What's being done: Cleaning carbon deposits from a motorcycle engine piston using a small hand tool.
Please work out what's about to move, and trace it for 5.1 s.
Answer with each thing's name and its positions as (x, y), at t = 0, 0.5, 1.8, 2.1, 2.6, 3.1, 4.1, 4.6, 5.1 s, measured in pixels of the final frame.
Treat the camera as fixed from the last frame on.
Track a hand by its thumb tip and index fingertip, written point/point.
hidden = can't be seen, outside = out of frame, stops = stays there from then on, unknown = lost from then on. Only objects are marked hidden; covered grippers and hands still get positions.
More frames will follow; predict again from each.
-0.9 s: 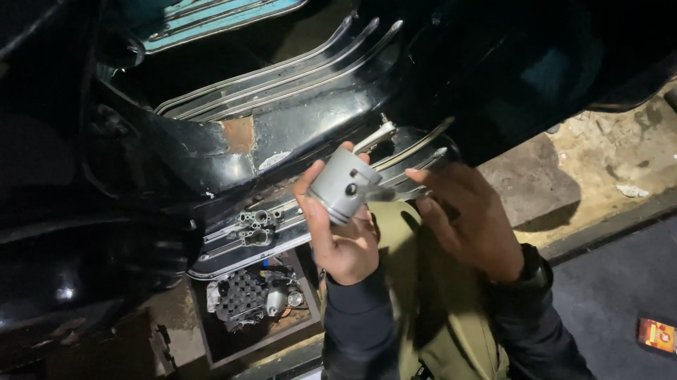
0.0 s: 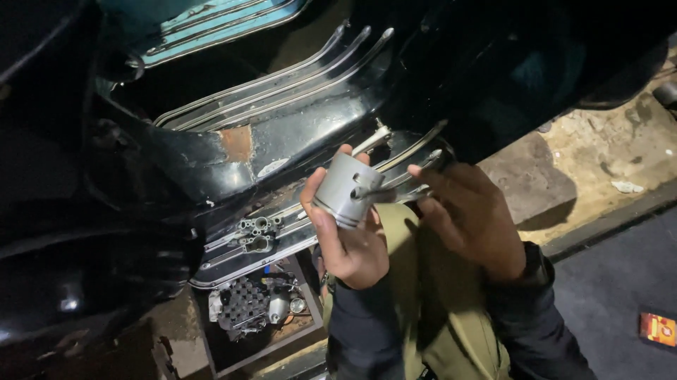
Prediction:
silver engine piston: (347, 190) (344, 186) (344, 192) (341, 196) (343, 200) (349, 202) (357, 204) (369, 198) (369, 196)
small thin metal scraping tool: (396, 195) (403, 180) (395, 185) (392, 185) (382, 202) (383, 218) (398, 213) (399, 217) (413, 205)
left hand: (314, 214)/(323, 176) (307, 216)/(316, 173) (310, 223)/(316, 165) (305, 230)/(312, 167) (301, 228)/(320, 168) (301, 226)/(329, 172) (309, 213)/(340, 174) (325, 207)/(354, 168) (325, 209)/(351, 166)
right hand: (420, 209)/(411, 181) (440, 194)/(422, 160) (417, 212)/(406, 197) (420, 206)/(410, 188) (417, 217)/(402, 198) (419, 215)/(411, 197) (426, 216)/(413, 199) (435, 219)/(419, 204) (446, 209)/(433, 199)

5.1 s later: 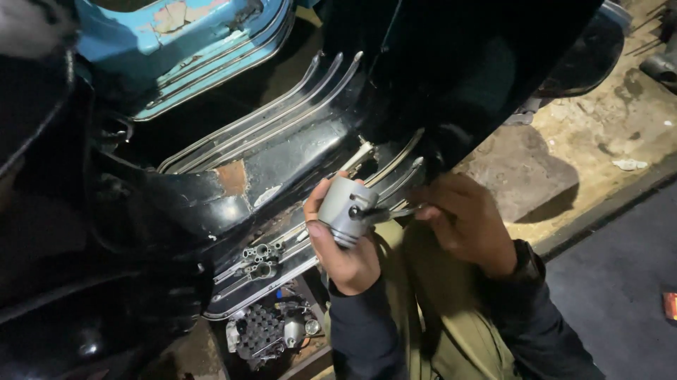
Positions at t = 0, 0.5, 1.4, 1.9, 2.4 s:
silver engine piston: (347, 211) (331, 241) (312, 176) (309, 174) (301, 167)
small thin metal scraping tool: (389, 214) (377, 241) (352, 158) (344, 170) (341, 156)
left hand: (306, 228)/(328, 185) (294, 266)/(310, 208) (286, 189)/(286, 150) (282, 169)/(306, 130) (263, 152)/(295, 122)
right hand: (418, 214)/(410, 206) (396, 227)/(382, 217) (378, 152)/(367, 140) (346, 157)/(367, 141) (332, 168)/(348, 145)

